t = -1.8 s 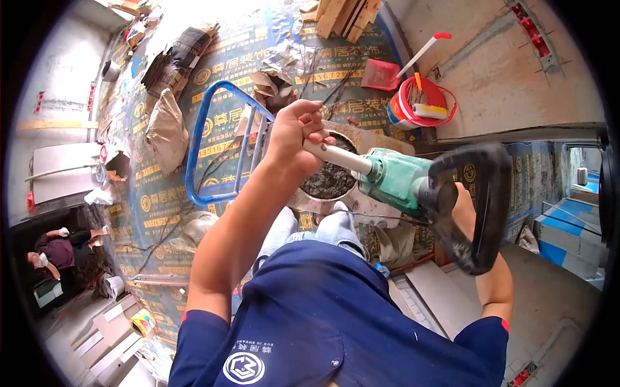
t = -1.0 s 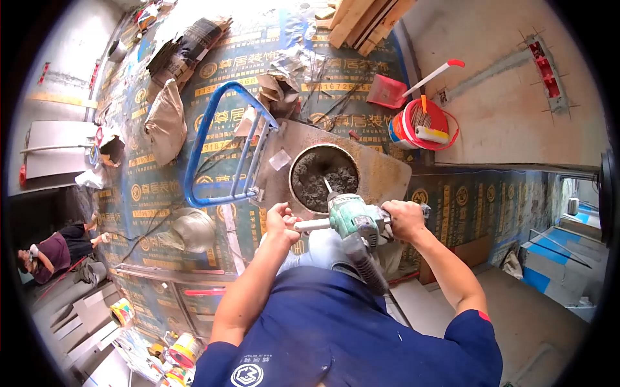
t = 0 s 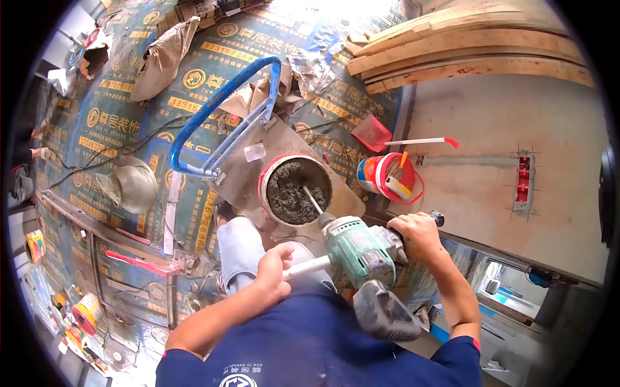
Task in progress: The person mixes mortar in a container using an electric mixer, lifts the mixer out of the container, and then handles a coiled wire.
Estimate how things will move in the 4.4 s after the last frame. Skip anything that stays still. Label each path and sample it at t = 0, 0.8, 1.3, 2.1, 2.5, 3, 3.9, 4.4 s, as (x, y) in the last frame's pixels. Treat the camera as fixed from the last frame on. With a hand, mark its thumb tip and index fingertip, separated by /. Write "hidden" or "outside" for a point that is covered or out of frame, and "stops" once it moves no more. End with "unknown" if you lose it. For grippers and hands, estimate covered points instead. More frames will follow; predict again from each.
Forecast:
green electric mortar mixer: (356, 252) (360, 252) (345, 246) (342, 293) (294, 298) (266, 301) (222, 265) (207, 276)
left hand: (289, 247)/(284, 253) (298, 228)/(298, 234) (293, 210)/(291, 216) (289, 249)/(288, 252) (248, 245)/(248, 248) (232, 259)/(235, 262) (208, 246)/(206, 245) (185, 246)/(187, 241)
right hand: (398, 239)/(393, 230) (392, 247)/(390, 242) (373, 249)/(371, 243) (380, 297)/(376, 292) (334, 313)/(332, 307) (309, 317)/(307, 316) (251, 281)/(252, 281) (237, 305)/(236, 302)

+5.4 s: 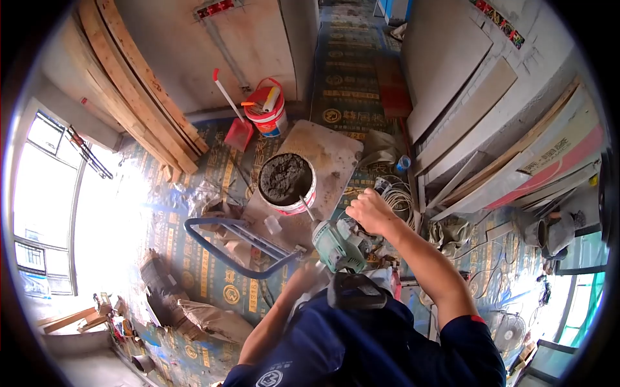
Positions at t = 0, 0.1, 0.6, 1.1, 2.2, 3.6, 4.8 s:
green electric mortar mixer: (337, 250) (336, 248) (340, 230) (343, 205) (281, 152) (362, 152) (329, 240)
left hand: (314, 271)/(313, 275) (315, 268)/(314, 277) (316, 247)/(314, 263) (296, 199)/(298, 210) (243, 109)/(246, 117) (359, 92)/(354, 102) (273, 246)/(274, 253)
right hand: (360, 215)/(357, 215) (359, 214)/(357, 215) (363, 194)/(362, 196) (369, 198)/(367, 199) (305, 177)/(309, 175) (357, 187)/(360, 186) (355, 227)/(353, 223)

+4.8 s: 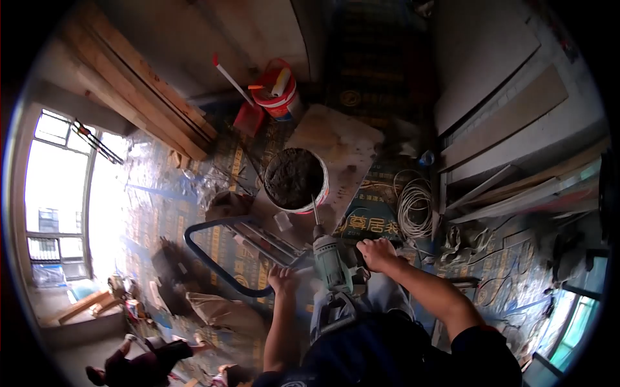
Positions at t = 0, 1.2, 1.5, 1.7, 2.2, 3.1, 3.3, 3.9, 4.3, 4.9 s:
green electric mortar mixer: (334, 265) (322, 297) (330, 288) (340, 274) (330, 255) (255, 147) (254, 130) (253, 119) (243, 126) (253, 131)
left hand: (275, 263)/(276, 272) (291, 294)/(290, 302) (297, 290)/(299, 293) (305, 283)/(309, 284) (291, 277)/(290, 282) (192, 166)/(193, 173) (189, 145)/(187, 154) (191, 135)/(187, 141) (187, 152)/(188, 155) (200, 156)/(198, 158)
right hand: (365, 255)/(363, 249) (343, 295)/(342, 292) (351, 277)/(350, 275) (358, 257)/(354, 255) (355, 226)/(352, 225) (301, 130)/(298, 115) (309, 125)/(300, 108) (307, 112)/(293, 92) (292, 106)/(273, 90) (302, 110)/(290, 98)

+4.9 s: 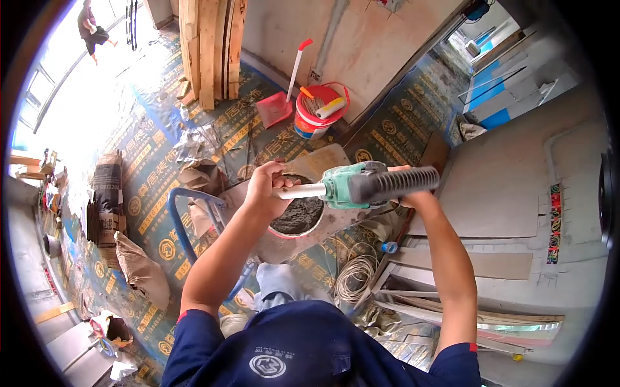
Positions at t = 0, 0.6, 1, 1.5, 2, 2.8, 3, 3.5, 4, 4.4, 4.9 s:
green electric mortar mixer: (347, 187) (348, 236) (327, 252) (317, 275) (326, 290) (335, 218) (329, 208) (317, 214) (343, 194) (327, 198) (326, 213)
left hand: (283, 166)/(279, 165) (286, 202)/(280, 208) (273, 236)/(270, 239) (271, 277)/(272, 278) (274, 295)/(274, 297) (249, 196)/(250, 200) (262, 180)/(260, 183) (279, 159)/(277, 165) (288, 130)/(281, 136) (272, 148)/(270, 151) (276, 172)/(272, 178)
right hand: (386, 197)/(384, 179) (378, 237)/(379, 232) (357, 243)/(356, 244) (348, 262)/(347, 261) (362, 276)/(360, 276) (374, 223)/(373, 214) (359, 213)/(360, 209) (330, 242)/(336, 232) (358, 231)/(368, 220) (348, 221)/(354, 212) (349, 238)/(352, 229)

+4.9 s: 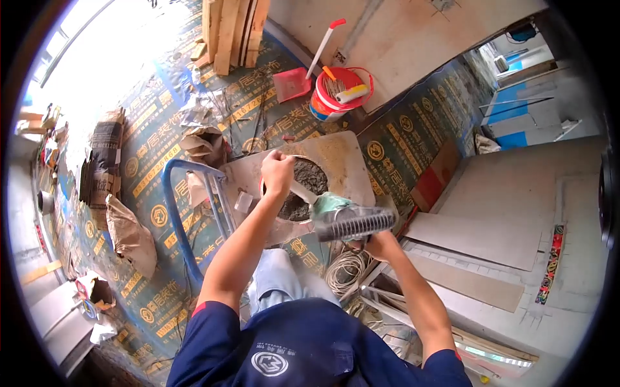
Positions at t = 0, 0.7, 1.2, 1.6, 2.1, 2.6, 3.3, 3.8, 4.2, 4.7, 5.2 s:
green electric mortar mixer: (335, 213) (381, 185) (344, 194) (358, 184) (351, 185) (354, 182) (359, 176) (359, 179) (381, 195) (315, 195) (344, 208)
left hand: (286, 158)/(282, 164) (307, 148)/(302, 158) (288, 197)/(288, 206) (300, 212)/(295, 220) (309, 224)/(305, 225) (336, 225)/(338, 223) (372, 218)/(356, 215) (338, 205)/(332, 212) (334, 194)/(317, 202) (259, 169)/(255, 182) (267, 171)/(253, 195)
right hand: (355, 243)/(358, 233) (413, 206)/(414, 194) (380, 179)/(378, 175) (397, 159)/(383, 143) (374, 150)/(368, 146) (363, 144)/(358, 144) (359, 133)/(353, 133) (376, 154)/(371, 149) (411, 196)/(407, 188) (353, 194)/(355, 193) (383, 209)/(384, 204)

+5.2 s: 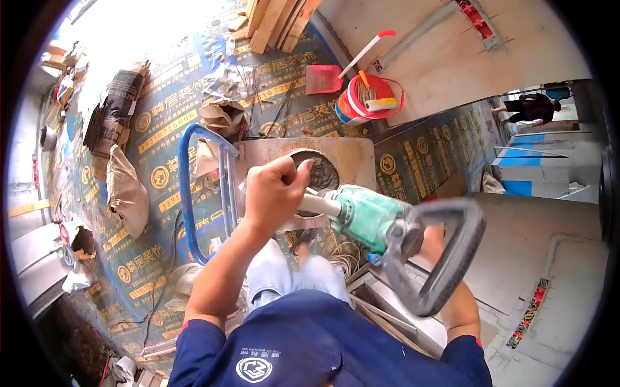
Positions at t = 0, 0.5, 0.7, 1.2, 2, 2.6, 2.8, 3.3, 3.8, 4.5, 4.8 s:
green electric mortar mixer: (370, 219) (319, 234) (318, 236) (325, 244) (371, 176) (333, 168) (347, 176) (381, 208) (384, 233) (392, 250) (363, 270)
left hand: (309, 165)/(288, 185) (266, 179)/(268, 194) (262, 182)/(265, 195) (295, 176)/(288, 187) (302, 140)/(295, 154) (297, 217)/(312, 221) (298, 210)/(313, 215) (335, 241)/(349, 250) (333, 256)/(344, 263) (320, 217)/(316, 232) (300, 236)/(296, 243)
right hand: (401, 227)/(401, 222) (342, 251)/(342, 242) (336, 256)/(341, 247) (333, 263)/(340, 250) (405, 182)/(404, 178) (344, 134)/(343, 132) (370, 147)/(368, 144) (407, 175)/(401, 169) (411, 200)/(407, 198) (419, 249)/(417, 243) (398, 274)/(393, 266)

